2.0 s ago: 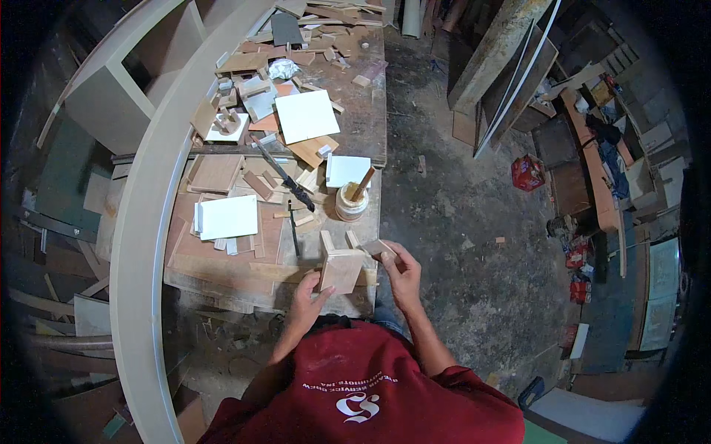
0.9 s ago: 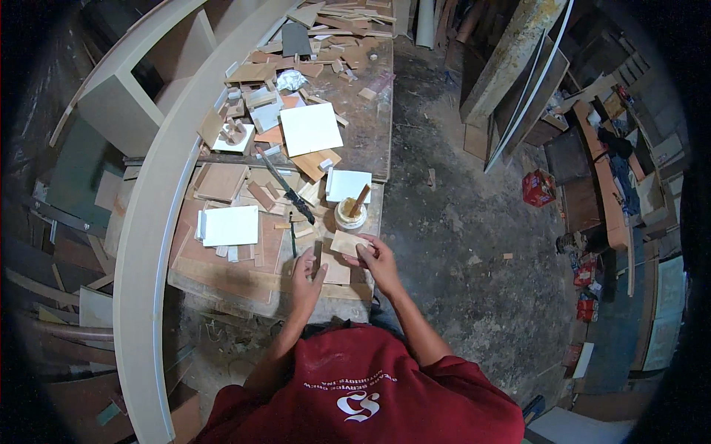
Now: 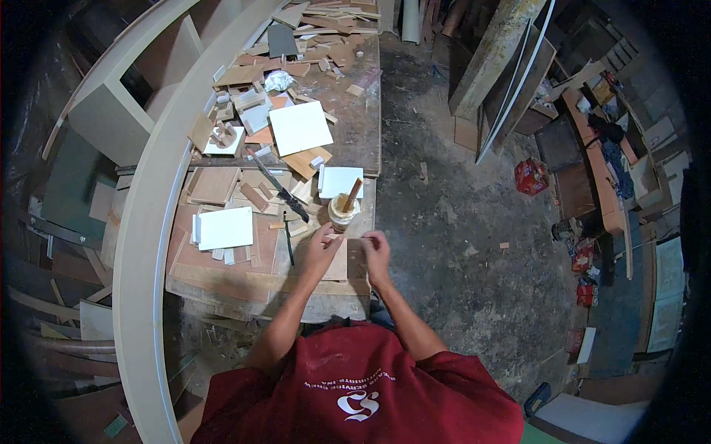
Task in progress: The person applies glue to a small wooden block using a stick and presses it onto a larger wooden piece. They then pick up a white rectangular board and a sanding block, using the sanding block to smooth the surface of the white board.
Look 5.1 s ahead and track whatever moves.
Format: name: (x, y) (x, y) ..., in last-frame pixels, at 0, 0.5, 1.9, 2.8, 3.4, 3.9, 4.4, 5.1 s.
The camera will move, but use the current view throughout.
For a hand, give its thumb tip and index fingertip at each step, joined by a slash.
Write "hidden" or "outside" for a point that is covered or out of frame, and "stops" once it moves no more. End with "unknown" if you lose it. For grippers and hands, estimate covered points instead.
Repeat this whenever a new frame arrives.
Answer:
small white-faced wooden board: (358, 242) (363, 225) (330, 229) (333, 231) (331, 231) (332, 232) (331, 233) (308, 226)
left hand: (339, 240)/(330, 226) (312, 245)/(312, 235) (315, 232)/(313, 228) (318, 237)/(316, 231) (314, 236)/(314, 233) (317, 238)/(315, 235) (315, 238)/(313, 233) (295, 235)/(292, 231)
right hand: (360, 241)/(365, 232) (356, 233)/(369, 224) (345, 233)/(347, 227) (348, 235)/(349, 229) (346, 238)/(346, 231) (344, 239)/(345, 232) (345, 239)/(347, 231) (323, 225)/(323, 220)

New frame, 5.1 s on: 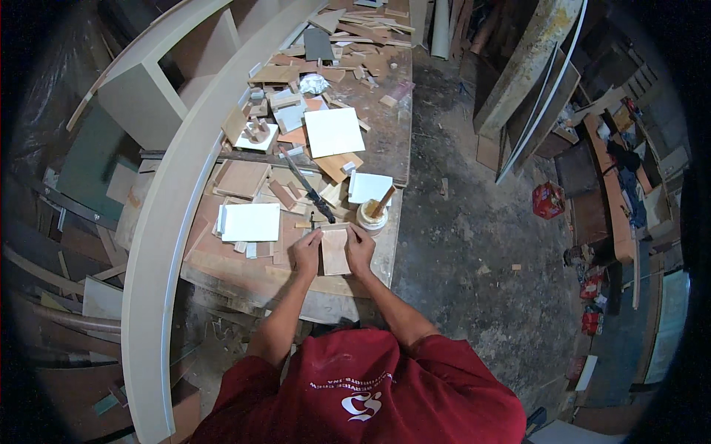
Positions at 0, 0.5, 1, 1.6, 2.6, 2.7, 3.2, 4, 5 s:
small white-faced wooden board: (334, 228) (334, 229) (333, 229) (332, 245) (324, 257) (325, 253) (335, 251) (340, 281) (327, 273)
long wooden glue stick: (382, 203) (382, 203) (382, 203) (382, 203) (408, 186) (412, 185) (390, 199) (378, 204) (373, 206)
left hand: (320, 235)/(317, 231) (320, 236)/(316, 232) (320, 235)/(316, 233) (338, 249)/(344, 243) (309, 256)/(322, 244) (310, 252)/(321, 240) (322, 245)/(328, 234) (330, 275)/(339, 267) (316, 269)/(327, 260)
right hand: (349, 229)/(349, 224) (350, 233)/(349, 225) (348, 232)/(348, 226) (386, 201)/(396, 190) (421, 179)/(422, 177) (427, 178)/(428, 176) (401, 197)/(403, 192) (381, 201)/(387, 201) (376, 197)/(379, 196)

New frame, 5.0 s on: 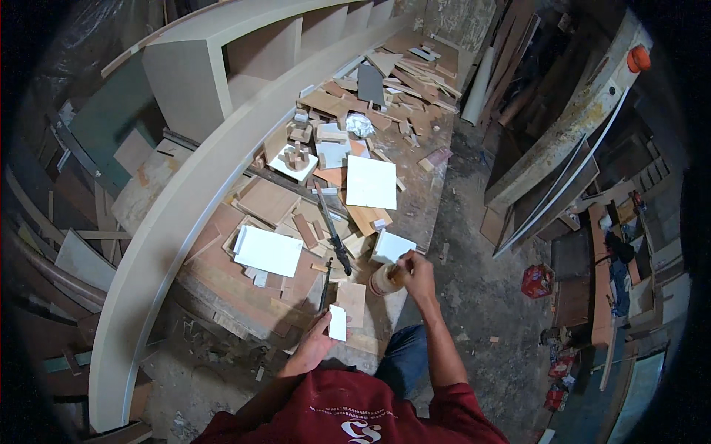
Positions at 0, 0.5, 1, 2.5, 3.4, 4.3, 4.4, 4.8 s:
small white-faced wooden board: (338, 323) (345, 311) (362, 303) (379, 286) (363, 282) (371, 277) (372, 277) (364, 277)
long wooden glue stick: (397, 270) (418, 260) (460, 278) (462, 306) (399, 322) (407, 329) (405, 325) (406, 335)
left hand: (328, 316)/(339, 309) (335, 304)/(343, 292) (347, 299)/(360, 293) (365, 286)/(372, 259) (354, 277)/(366, 270) (357, 277)/(369, 270) (357, 279)/(369, 272) (351, 279)/(364, 268)
right hand: (401, 262)/(404, 261) (425, 253)/(428, 254) (491, 278)/(488, 274) (491, 337)/(496, 333) (399, 367)/(406, 375) (404, 374)/(415, 386) (403, 372)/(413, 384) (404, 380)/(415, 388)

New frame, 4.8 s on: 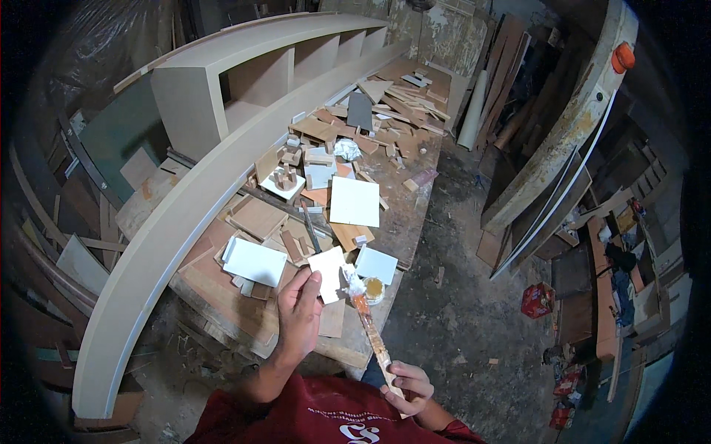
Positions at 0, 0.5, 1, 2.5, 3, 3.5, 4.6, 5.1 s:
small white-faced wooden board: (329, 274) (324, 268) (317, 261) (335, 274) (331, 273) (334, 276) (330, 276) (325, 276)
long wooden glue stick: (375, 339) (368, 346) (368, 344) (404, 302) (402, 306) stops
left hand: (316, 275)/(329, 266) (306, 266)/(319, 260) (298, 261)/(310, 255) (326, 280)/(331, 276) (325, 279)/(330, 276) (326, 283)/(330, 279) (321, 283)/(326, 281) (316, 283)/(322, 278)
right hand: (374, 385)/(383, 392) (369, 391)/(379, 399) (372, 390)/(380, 399) (447, 323)/(444, 322) stops

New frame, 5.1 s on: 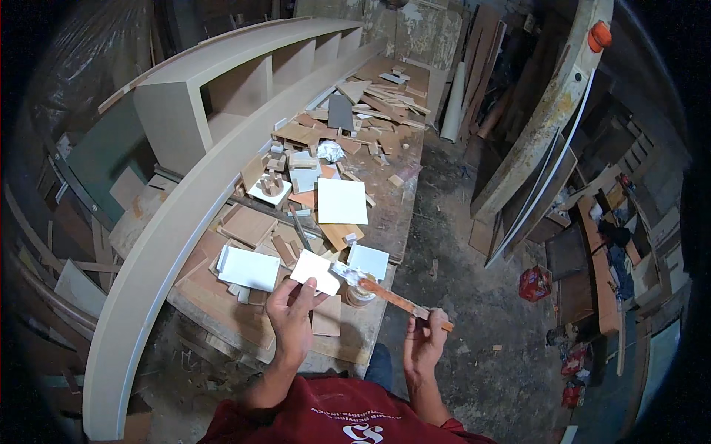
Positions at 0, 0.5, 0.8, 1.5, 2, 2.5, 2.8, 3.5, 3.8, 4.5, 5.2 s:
small white-faced wooden board: (315, 273) (324, 273) (320, 273) (320, 277) (324, 279) (319, 279) (319, 278) (304, 290) (315, 297) (328, 304) (327, 303)
long wooden glue stick: (392, 297) (398, 302) (400, 305) (403, 307) (399, 307) (414, 305) (403, 308) (392, 294) (389, 282) hidden hidden
left hand: (308, 281)/(313, 276) (315, 282)/(318, 277) (312, 283)/(313, 279) (310, 285)/(314, 279) (315, 287)/(320, 283) (309, 286)/(314, 280) (310, 286)/(315, 281) (291, 289)/(297, 284) (300, 290)/(306, 285) (311, 290)/(322, 285) (309, 288)/(318, 287)
right hand: (439, 314)/(437, 313) (443, 316)/(438, 314) (446, 318)/(442, 316) (447, 321)/(443, 319) (443, 321)/(439, 319) (454, 322)/(451, 321) (446, 322)/(442, 321) (401, 295)/(406, 296) (384, 282)/(400, 267) (348, 333)/(363, 275) (335, 344)/(343, 282)

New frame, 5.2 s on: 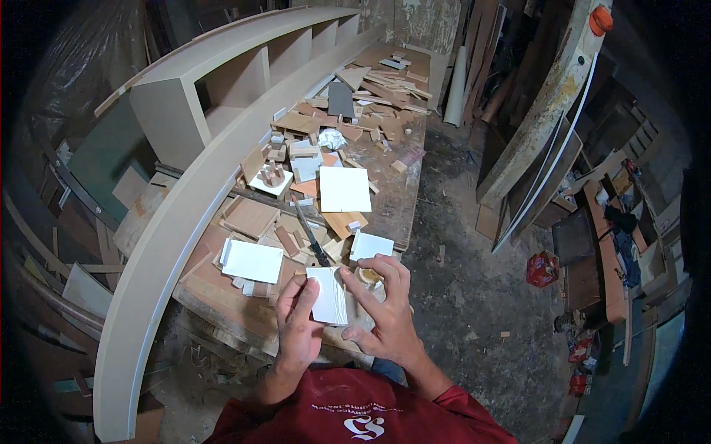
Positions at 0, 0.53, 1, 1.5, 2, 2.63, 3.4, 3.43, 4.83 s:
small white-faced wooden board: (328, 295) (324, 293) (319, 292) (316, 290) (318, 289) (318, 289) (321, 292) (321, 293) (336, 316)
left hand: (309, 280)/(319, 279) (306, 280)/(318, 276) (300, 279)/(310, 277) (296, 278)/(308, 273) (299, 280)/(306, 272) (299, 283)/(305, 275) (305, 283)/(311, 278) (307, 284)/(313, 278) (326, 300)/(336, 298)
right hand: (336, 338)/(343, 273) (339, 344)/(343, 289) (337, 352)/(340, 303) (337, 360)/(339, 317) (352, 361)/(349, 322) (346, 360)/(350, 312) (357, 356)/(358, 315) (366, 353)/(365, 313) (398, 335)/(366, 313)

